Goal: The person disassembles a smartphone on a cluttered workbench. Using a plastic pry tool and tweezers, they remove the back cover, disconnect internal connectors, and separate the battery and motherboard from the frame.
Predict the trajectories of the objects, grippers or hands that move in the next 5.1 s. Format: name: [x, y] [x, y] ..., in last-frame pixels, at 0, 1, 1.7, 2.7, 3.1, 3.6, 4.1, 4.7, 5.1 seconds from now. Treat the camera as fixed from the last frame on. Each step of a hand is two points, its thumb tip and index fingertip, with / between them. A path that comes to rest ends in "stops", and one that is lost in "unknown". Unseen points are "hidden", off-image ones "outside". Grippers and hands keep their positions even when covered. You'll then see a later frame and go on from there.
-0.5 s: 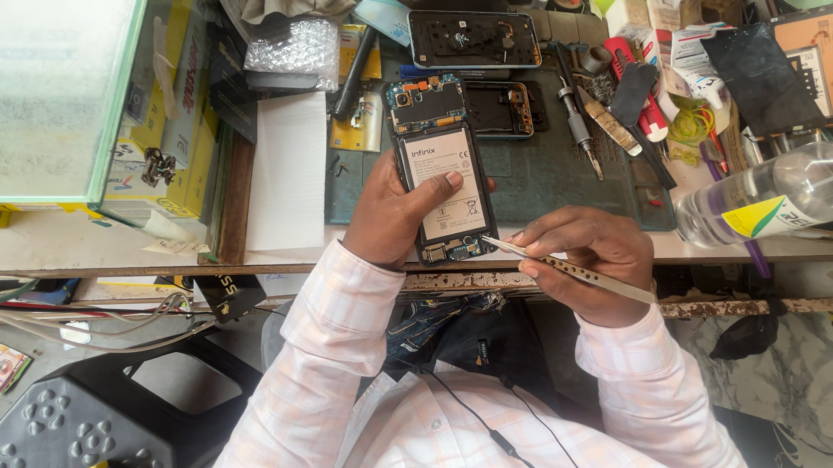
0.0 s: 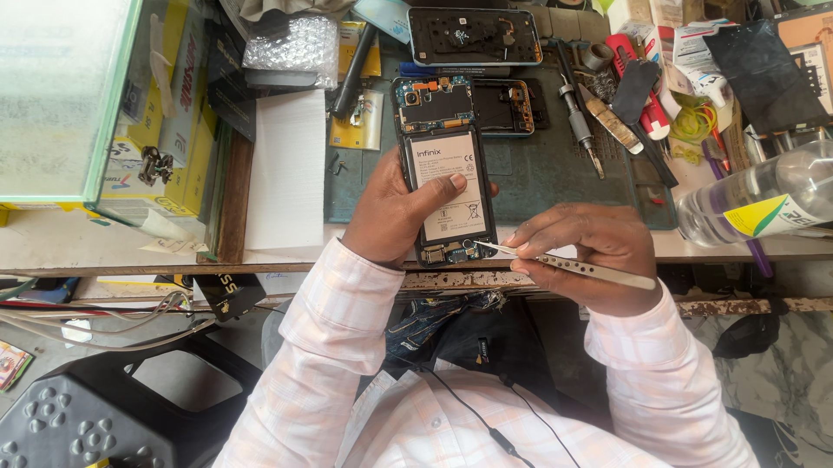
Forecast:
opened Infinix smartphone: [445, 169] [455, 180] [455, 180] [456, 179] [452, 175] [444, 170] [439, 163] [429, 158] [425, 154]
metal tweezers: [566, 265] [558, 256] [559, 267] [548, 257] [584, 254] [552, 243] [579, 238] [542, 222] [535, 222]
left hand: [460, 182]/[464, 154] [471, 194]/[474, 164] [466, 195]/[470, 166] [469, 195]/[472, 165] [468, 190]/[472, 154] [460, 181]/[459, 153] [452, 171]/[455, 144] [444, 161]/[447, 135] [442, 158]/[448, 136]
right hand: [522, 267]/[529, 252] [527, 275]/[530, 254] [531, 284]/[522, 268] [528, 251]/[517, 252] [604, 248]/[560, 235] [505, 257]/[526, 220] [542, 231]/[539, 211] [474, 246]/[511, 222] [469, 240]/[503, 220]

